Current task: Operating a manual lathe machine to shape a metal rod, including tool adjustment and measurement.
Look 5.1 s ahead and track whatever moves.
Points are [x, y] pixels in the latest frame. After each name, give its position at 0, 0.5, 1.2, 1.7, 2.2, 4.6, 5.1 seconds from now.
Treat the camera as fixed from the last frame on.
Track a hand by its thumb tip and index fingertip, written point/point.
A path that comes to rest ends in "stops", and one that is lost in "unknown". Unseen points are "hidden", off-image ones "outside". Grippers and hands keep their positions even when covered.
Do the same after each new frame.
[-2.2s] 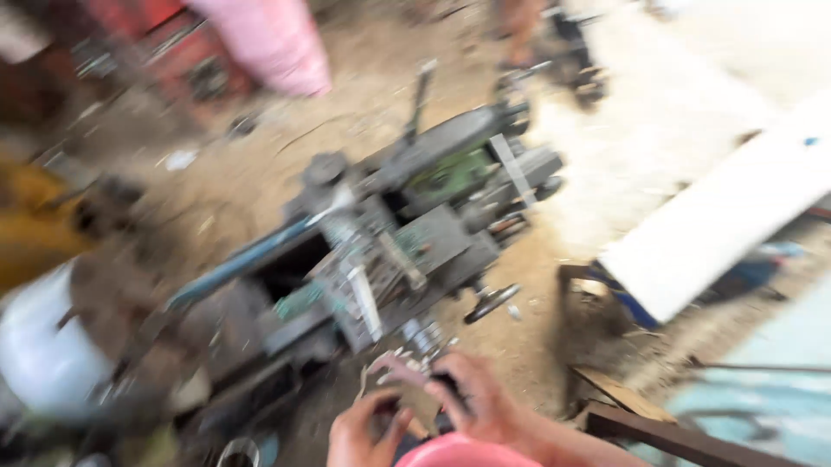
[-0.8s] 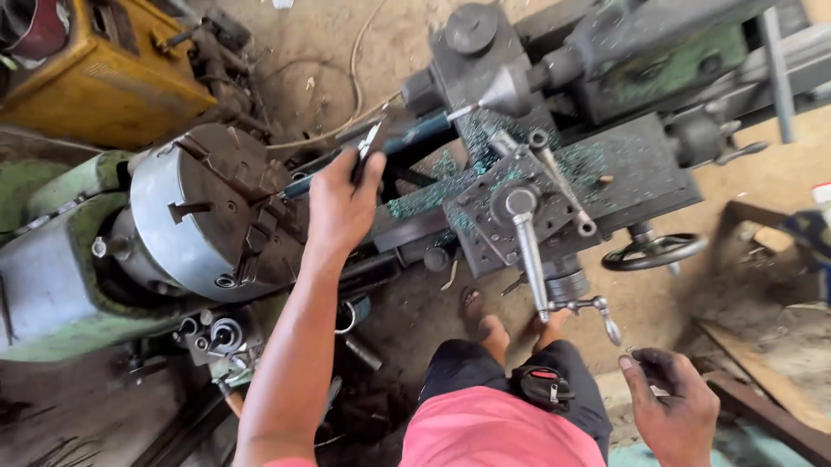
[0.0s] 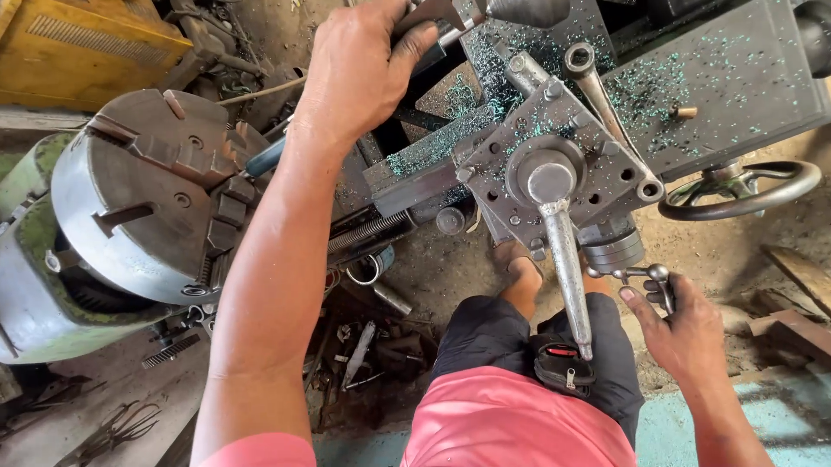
steel vernier caliper: [428, 16] [430, 14] [444, 13] [446, 6] [449, 1] hidden hidden
cross-slide ball crank handle: [645, 276] [649, 284] [649, 284] [649, 284] [649, 284] [624, 291] [643, 293]
right hand: [627, 293]/[656, 293] [709, 238]/[768, 207] [723, 230]/[753, 220] [689, 218]/[692, 215] [768, 176]/[798, 199] [593, 305]/[595, 325] [631, 300]/[632, 324]

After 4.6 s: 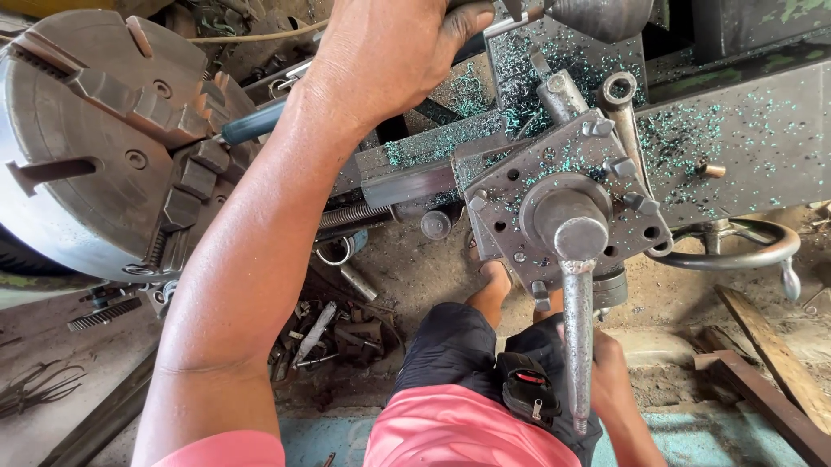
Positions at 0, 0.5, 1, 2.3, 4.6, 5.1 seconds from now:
cross-slide ball crank handle: [595, 322] [611, 325] [622, 319] [595, 321] stops
right hand: [564, 333]/[561, 352] [600, 331]/[596, 355] [613, 328]/[609, 348] [655, 265]/[744, 252] [685, 268]/[733, 257] [678, 264]/[767, 254]

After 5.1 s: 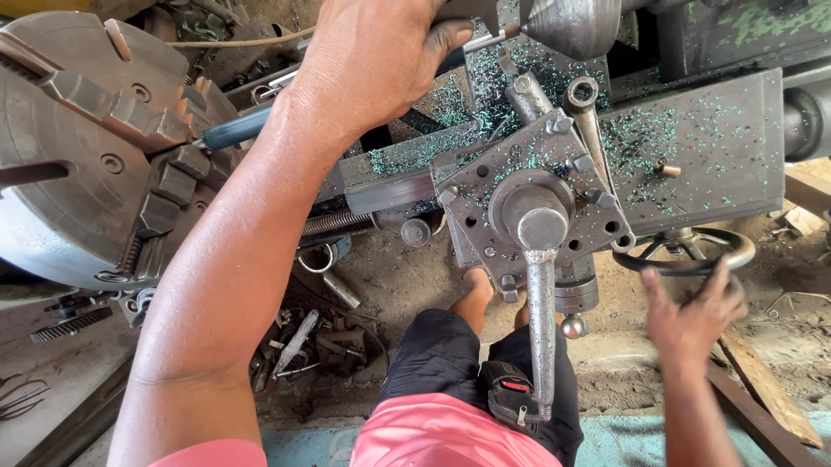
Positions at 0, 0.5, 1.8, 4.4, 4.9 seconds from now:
steel vernier caliper: hidden [476, 5] [479, 9] outside outside
cross-slide ball crank handle: [574, 324] [593, 310] [570, 335] stops
right hand: [649, 266]/[730, 256] [554, 316]/[607, 308] [676, 247]/[768, 262] unknown

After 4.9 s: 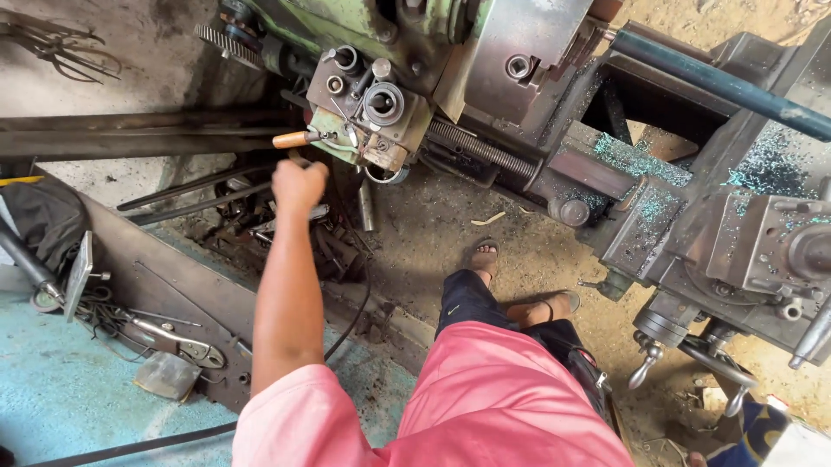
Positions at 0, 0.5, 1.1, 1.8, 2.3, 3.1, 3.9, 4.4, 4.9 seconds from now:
spoked carriage handwheel: [717, 363] [717, 363] [717, 363] [711, 360] [695, 362] [702, 364] [707, 365] [694, 368] [695, 368]
cross-slide ball crank handle: [647, 357] [647, 357] [647, 357] [647, 356] [609, 354] [644, 355] [628, 356] [589, 362] [624, 356]
left hand: [322, 173]/[323, 171] [383, 185]/[383, 188] [380, 181]/[388, 192] [693, 369]/[637, 301] [618, 343]/[610, 346] [699, 358]/[664, 324] [680, 361]/[639, 341] [653, 348]/[629, 337] [646, 360]/[653, 369]

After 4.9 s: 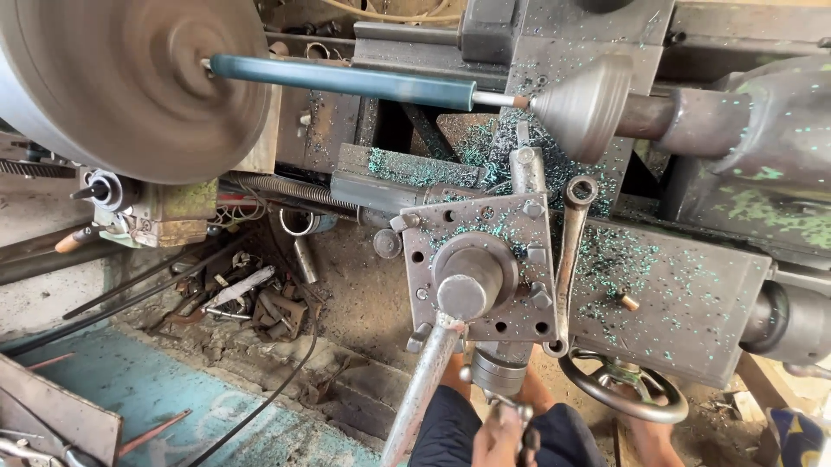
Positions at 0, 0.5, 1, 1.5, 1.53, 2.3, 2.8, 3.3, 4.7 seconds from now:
cross-slide ball crank handle: [499, 396] [471, 401] [483, 396] [499, 408] [498, 408] [478, 409] [478, 409] [480, 409] [487, 409]
left hand: [501, 402]/[516, 413] [490, 396]/[495, 394] [488, 401]/[483, 396] [517, 418]/[458, 350] [529, 423]/[457, 351] [501, 419]/[497, 368] [492, 421]/[499, 376] [492, 420]/[498, 379] [590, 376]/[589, 393]

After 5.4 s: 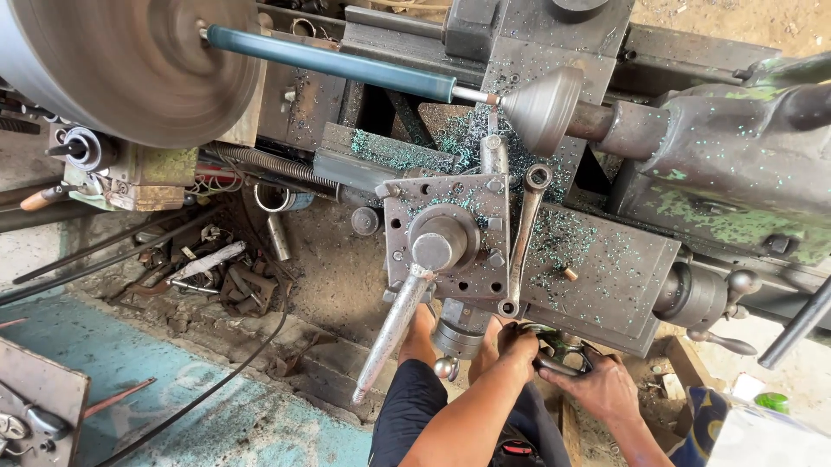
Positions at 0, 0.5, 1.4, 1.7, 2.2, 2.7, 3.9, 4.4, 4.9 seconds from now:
spoked carriage handwheel: [551, 353] [550, 353] [567, 357] [565, 356] [562, 354] [563, 353] [560, 355] [556, 354] [561, 358]
right hand: [544, 375]/[598, 389] [548, 382]/[584, 363] [591, 392]/[596, 346] [591, 390]/[596, 345] [580, 386]/[588, 343] [576, 386]/[591, 345] [581, 393]/[562, 369] [592, 380]/[568, 365] [582, 392]/[598, 349]

